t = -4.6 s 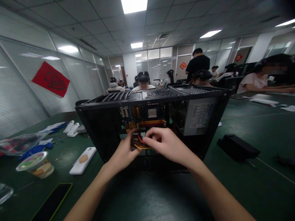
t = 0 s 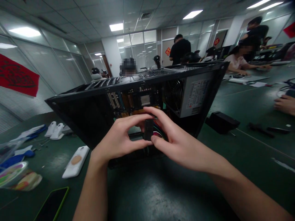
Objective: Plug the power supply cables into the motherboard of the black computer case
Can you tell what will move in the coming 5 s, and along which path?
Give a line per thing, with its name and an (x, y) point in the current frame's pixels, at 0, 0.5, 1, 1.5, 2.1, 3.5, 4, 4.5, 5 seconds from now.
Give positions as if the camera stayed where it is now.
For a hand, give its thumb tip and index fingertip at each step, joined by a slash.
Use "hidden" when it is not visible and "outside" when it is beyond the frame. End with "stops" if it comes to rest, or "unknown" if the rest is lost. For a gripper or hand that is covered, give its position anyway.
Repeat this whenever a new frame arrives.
multicolored power cable bundle with black connector: (152, 130) (154, 134) (152, 135) (149, 132) (153, 126) (160, 126) (156, 125) (149, 126) (147, 126)
left hand: (153, 142)/(153, 119) (153, 146)/(153, 120) (153, 148)/(151, 123) (155, 145)/(152, 121) (157, 137)/(151, 118) (157, 133)/(154, 114) (154, 131)/(156, 129) (147, 127)/(147, 131) (145, 129)/(144, 134)
right hand: (153, 138)/(142, 108) (155, 144)/(141, 111) (152, 143)/(139, 113) (152, 137)/(140, 110) (157, 134)/(144, 120) (162, 136)/(153, 111) (157, 129)/(150, 112) (148, 129)/(144, 114) (144, 130)/(144, 117)

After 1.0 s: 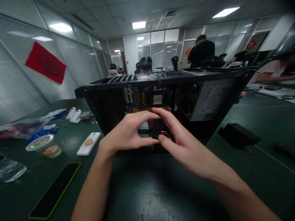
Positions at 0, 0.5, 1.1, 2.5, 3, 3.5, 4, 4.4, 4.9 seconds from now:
multicolored power cable bundle with black connector: (160, 130) (158, 126) (162, 123) (169, 124) (165, 123) (158, 122) (156, 123) (156, 120) (155, 117)
left hand: (159, 141)/(161, 119) (161, 139)/(162, 118) (164, 133)/(161, 115) (165, 130)/(165, 112) (162, 127)/(164, 126) (156, 122)/(155, 127) (154, 124)/(152, 129) (154, 118)/(154, 120) (153, 117)/(153, 122)
right hand: (159, 136)/(151, 108) (160, 131)/(153, 105) (165, 130)/(154, 115) (170, 133)/(164, 109) (165, 127)/(161, 109) (156, 125)/(155, 110) (153, 126)/(154, 114) (152, 119)/(157, 111) (153, 120)/(159, 117)

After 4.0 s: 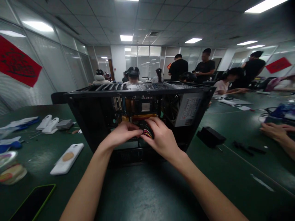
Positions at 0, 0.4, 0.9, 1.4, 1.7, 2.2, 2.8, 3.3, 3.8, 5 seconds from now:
multicolored power cable bundle with black connector: (146, 131) (145, 128) (144, 125) (140, 128) (138, 129) (137, 130) (141, 133) (144, 133) stops
left hand: (144, 132)/(142, 137) (144, 127)/(143, 128) (143, 125)/(143, 129) (135, 130)/(135, 131) (139, 133)/(138, 135) (138, 134)/(138, 138) (142, 135)/(143, 136) (142, 130)/(144, 134) (142, 130)/(142, 132) (142, 128)/(138, 128)
right hand: (143, 134)/(144, 122) (142, 128)/(146, 120) (142, 128)/(148, 125) (142, 128)/(151, 128) (141, 128)/(150, 126) (141, 128)/(151, 126) (141, 128)/(149, 125) (142, 125)/(146, 125) (147, 125)/(146, 125) (151, 126)/(150, 129)

